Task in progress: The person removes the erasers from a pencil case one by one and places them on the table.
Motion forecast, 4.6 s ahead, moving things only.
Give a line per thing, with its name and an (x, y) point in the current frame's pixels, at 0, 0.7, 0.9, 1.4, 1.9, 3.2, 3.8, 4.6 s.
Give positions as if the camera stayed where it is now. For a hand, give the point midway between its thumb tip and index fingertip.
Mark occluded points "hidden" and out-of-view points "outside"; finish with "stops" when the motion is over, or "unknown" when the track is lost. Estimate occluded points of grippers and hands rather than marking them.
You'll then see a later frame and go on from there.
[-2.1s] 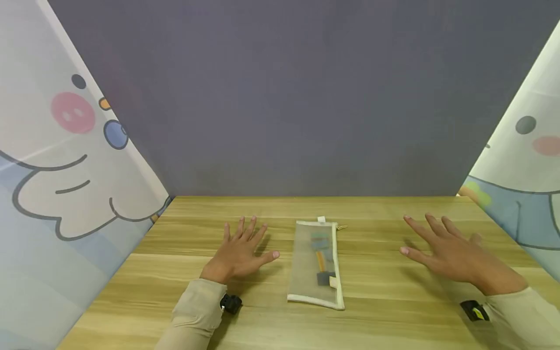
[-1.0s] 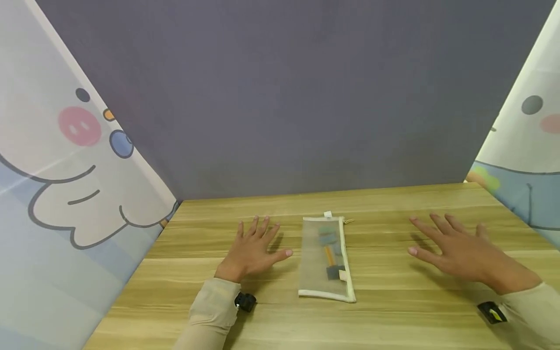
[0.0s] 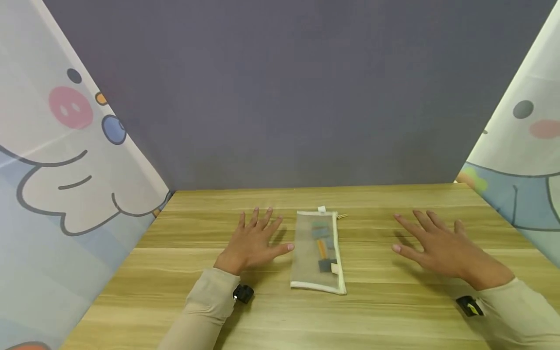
left hand: (286, 233) (291, 236) (292, 238) (295, 242) (299, 246) (314, 242) (318, 241) (323, 236)
right hand: (400, 235) (395, 237) (394, 238) (390, 243) (388, 248) (376, 254) (371, 246) (364, 235)

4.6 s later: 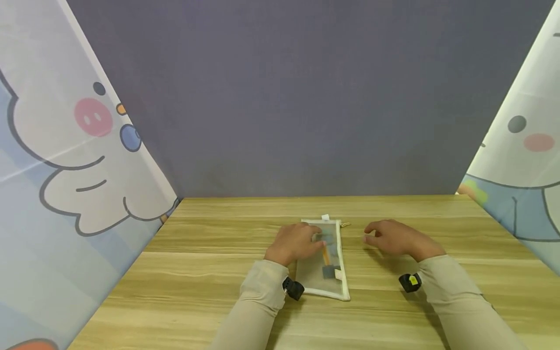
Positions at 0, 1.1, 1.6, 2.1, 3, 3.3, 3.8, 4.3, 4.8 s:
left hand: (326, 241) (329, 247) (329, 248) (332, 252) stops
right hand: (366, 241) (358, 232) (353, 229) (346, 228) (347, 232) stops

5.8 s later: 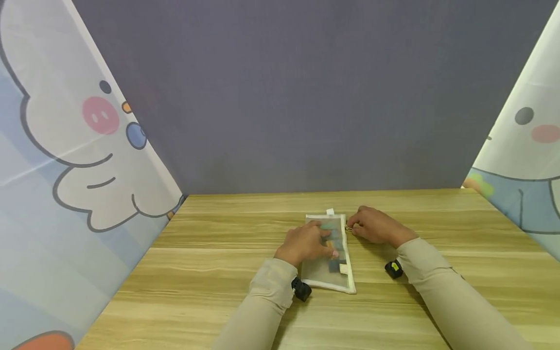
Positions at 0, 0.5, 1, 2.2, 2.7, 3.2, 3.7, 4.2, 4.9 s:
right hand: (352, 232) (352, 235) (354, 240) (355, 251) (357, 254) (359, 260) (359, 263) (361, 264) (363, 271)

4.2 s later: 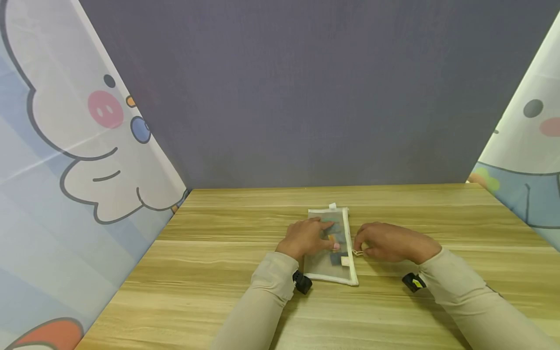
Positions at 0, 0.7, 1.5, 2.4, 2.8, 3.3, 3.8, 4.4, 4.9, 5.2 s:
right hand: (363, 258) (365, 265) (368, 271) (367, 277) (367, 281) (368, 282) (365, 280) (357, 268) (352, 246) (350, 245)

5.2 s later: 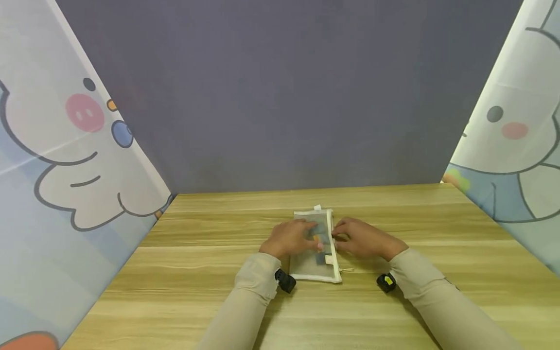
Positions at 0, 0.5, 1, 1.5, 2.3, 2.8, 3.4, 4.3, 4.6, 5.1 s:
left hand: (323, 237) (322, 235) (338, 241) (343, 235) (342, 237) (338, 233) (328, 232) (322, 228) (321, 228) (317, 227)

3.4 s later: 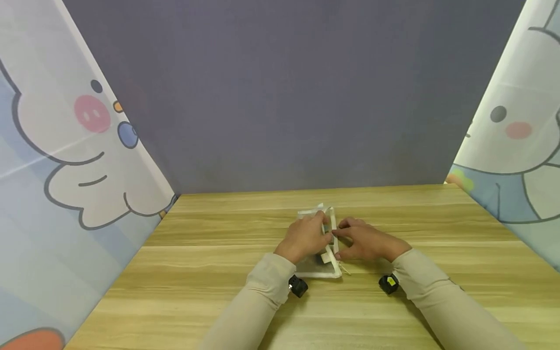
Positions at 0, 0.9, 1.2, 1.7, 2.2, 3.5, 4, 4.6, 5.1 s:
left hand: (330, 233) (324, 228) (324, 228) (320, 227) (317, 227) (311, 230) (315, 231) stops

